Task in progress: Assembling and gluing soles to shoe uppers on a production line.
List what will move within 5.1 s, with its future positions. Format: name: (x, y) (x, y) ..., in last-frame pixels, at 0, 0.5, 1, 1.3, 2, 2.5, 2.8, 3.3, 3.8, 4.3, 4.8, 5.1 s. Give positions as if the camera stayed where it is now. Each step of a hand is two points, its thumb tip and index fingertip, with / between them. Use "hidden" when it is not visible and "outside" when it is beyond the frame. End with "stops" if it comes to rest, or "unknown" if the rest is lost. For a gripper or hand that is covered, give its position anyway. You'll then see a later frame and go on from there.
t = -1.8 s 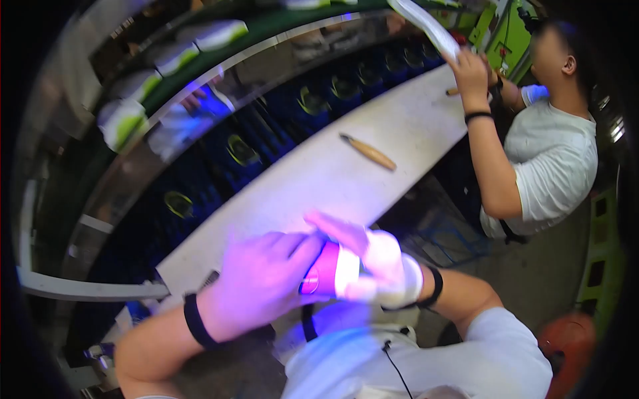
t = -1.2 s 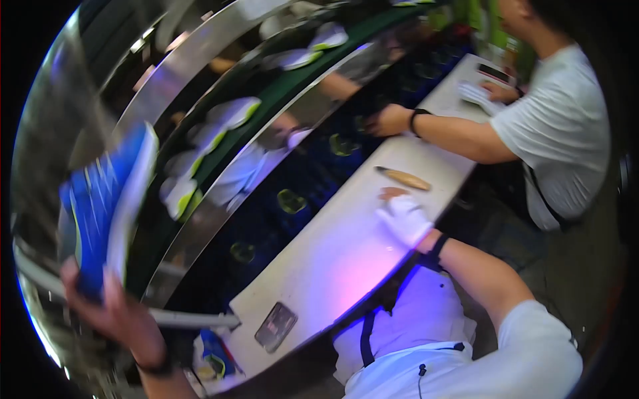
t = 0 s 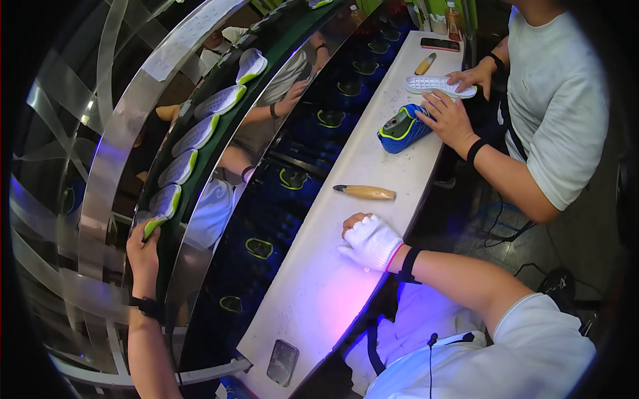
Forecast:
white and lime shoe sole: (161, 210) (333, 268) (336, 263) (336, 263) (336, 263) (336, 263) (336, 263) (336, 260) (349, 264) (341, 335) (335, 356) (330, 365)
blue laced shoe upper: (234, 307) (234, 307) (239, 305) (262, 283) (270, 282) (269, 283) (285, 302) (309, 300) (312, 303) (304, 327) (316, 334) (325, 334)
left hand: (159, 235)/(157, 222) (339, 281)/(330, 261) (244, 298)/(248, 299) (242, 285)/(245, 284) (254, 275)/(268, 270) (252, 275)/(265, 270) (268, 307)/(277, 294) (314, 318)/(287, 299) (307, 284)/(294, 275) (325, 330)/(299, 337) (350, 364)/(330, 357) (347, 372)/(324, 366)
right hand: (343, 249)/(353, 239) (347, 240)/(344, 227) (357, 244)/(352, 235) (354, 254)/(351, 244) outside outside (334, 367)/(335, 358) (367, 290)/(358, 278) (350, 272)/(347, 263) (347, 337)/(356, 314) (347, 356)/(356, 335) (350, 364)/(357, 340)

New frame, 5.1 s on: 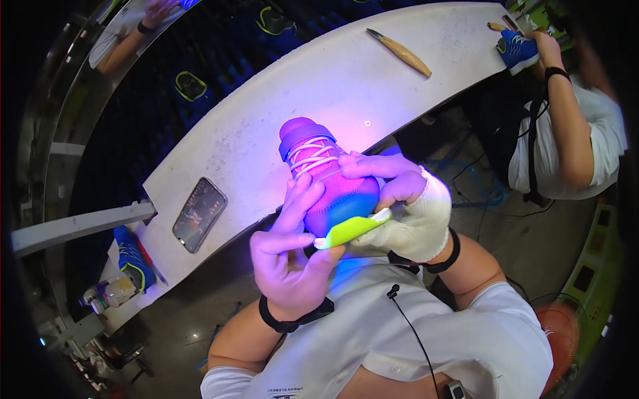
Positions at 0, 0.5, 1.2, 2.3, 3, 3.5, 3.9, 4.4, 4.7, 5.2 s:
white and lime shoe sole: (351, 229) (303, 213) (275, 206) (403, 159) (341, 117) (343, 88) (306, 90) (408, 171) (315, 218) hidden
blue laced shoe upper: (324, 178) (296, 174) (260, 191) (381, 135) (260, 121) (274, 114) (281, 120) (379, 191) (290, 176) hidden
left hand: (346, 254)/(308, 234) (262, 218)/(261, 188) (270, 236)/(233, 179) (377, 181)/(364, 156) (308, 163)/(293, 83) (298, 152)/(279, 98) (308, 146)/(271, 104) (365, 222)/(356, 147) (307, 264)/(266, 161) unknown
right hand: (349, 240)/(382, 201) (321, 213)/(331, 187) (292, 219)/(301, 188) (447, 164)/(436, 134) (404, 98)/(377, 110) (347, 27)/(330, 32) (275, 87)/(269, 81) (384, 208)/(355, 137) (316, 219)/(326, 129) (365, 75)/(362, 71)

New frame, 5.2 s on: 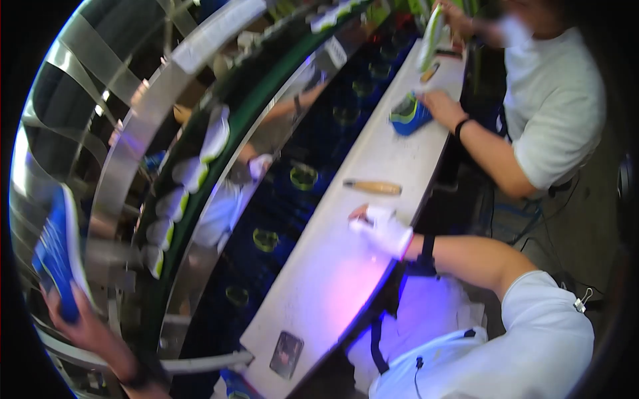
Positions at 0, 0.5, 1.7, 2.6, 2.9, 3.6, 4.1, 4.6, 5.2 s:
white and lime shoe sole: (155, 259) (155, 259) (177, 195) (336, 270) (348, 266) (355, 254) (343, 255) (362, 285) (352, 325)
blue laced shoe upper: (239, 298) (239, 298) (239, 298) (218, 321) (229, 328) (311, 293) (312, 287) (325, 286) (341, 299)
left hand: (75, 287)/(60, 285) (123, 228)/(103, 211) (185, 209)/(183, 201) (224, 309)/(214, 307) (235, 316)/(230, 314) (295, 301)/(294, 292) (316, 262)/(305, 252) (328, 301)/(299, 303) (353, 338)/(332, 334)
right hand: (354, 222)/(353, 218) (356, 234)/(360, 231) (345, 242)/(354, 239) (347, 263)/(340, 256) (353, 264)/(351, 254) (381, 291)/(372, 274) (346, 260)/(343, 243) (365, 288)/(369, 268) (359, 328)/(366, 308)

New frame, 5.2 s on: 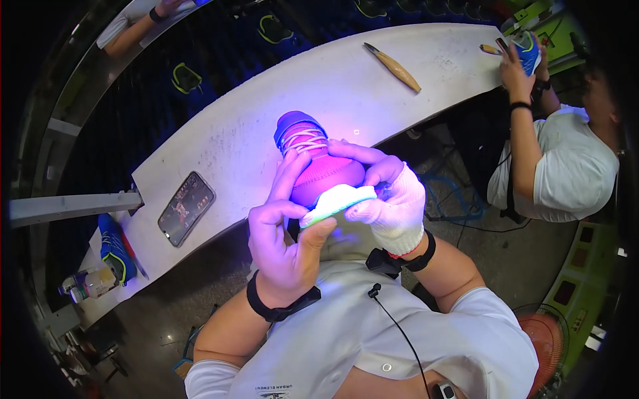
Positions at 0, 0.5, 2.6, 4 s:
white and lime shoe sole: (337, 204) (314, 201) (405, 157) (327, 93)
blue laced shoe upper: (315, 160) (319, 145) (384, 134) (278, 100)
left hand: (335, 226)/(294, 205) (307, 212)/(290, 163) (371, 171)/(371, 146) (291, 147)/(273, 101)
right hand: (346, 213)/(362, 188) (322, 223)/(352, 184) (415, 172)/(423, 137) (316, 47)/(298, 52)

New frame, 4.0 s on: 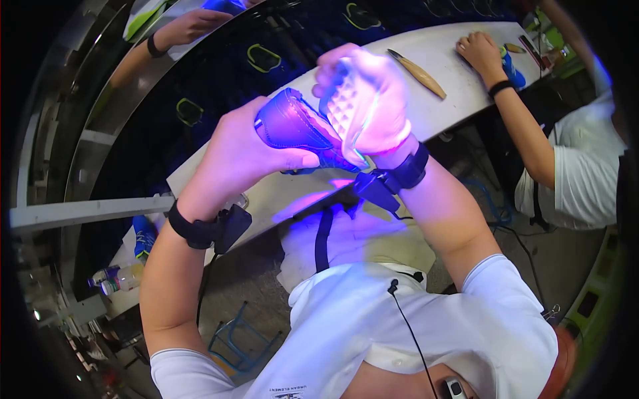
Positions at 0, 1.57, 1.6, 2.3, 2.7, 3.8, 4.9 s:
white and lime shoe sole: (349, 112) (194, 80) (126, 49) hidden hidden hidden hidden
blue laced shoe upper: (297, 132) (124, 87) (63, 73) hidden hidden hidden hidden
white and lime shoe sole: hidden hidden hidden (142, 19) outside (340, 129) (384, 118)
left hand: (317, 164)/(300, 118) (107, 191)/(60, 173) unknown
right hand: (335, 67)/(319, 72) (390, 105)/(399, 87) (390, 106)/(399, 91) (363, 109)/(374, 107) (351, 120)/(360, 118) (349, 126)/(347, 121) (378, 160)/(377, 151)

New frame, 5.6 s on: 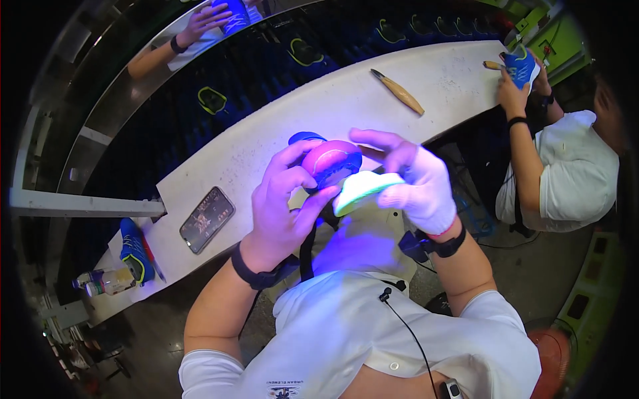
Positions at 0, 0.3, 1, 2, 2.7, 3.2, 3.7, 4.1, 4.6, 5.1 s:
white and lime shoe sole: (365, 190) (349, 204) (348, 229) (283, 233) (337, 218) (391, 199) (380, 179) (313, 161) (318, 135) (321, 134)
blue laced shoe upper: (327, 161) (329, 172) (333, 187) (276, 201) (337, 179) (369, 170) (362, 158) (288, 178) (271, 149) (300, 142)
left hand: (329, 185)/(311, 174) (335, 232)/(315, 202) (337, 244)/(299, 225) (276, 247)/(257, 202) (310, 225)/(315, 181) (362, 217)/(350, 201) (354, 188)/(348, 164) (283, 187)/(261, 123) (283, 171)/(269, 136) (320, 173)/(284, 131)
right hand: (380, 194)/(389, 175) (360, 211)/(368, 199) (347, 242)/(372, 213) (304, 229)/(316, 198) (337, 236)/(360, 174) (395, 208)/(408, 170) (384, 187)/(392, 161) (356, 136)/(341, 138) (306, 88)/(293, 93) (301, 114)/(287, 113)

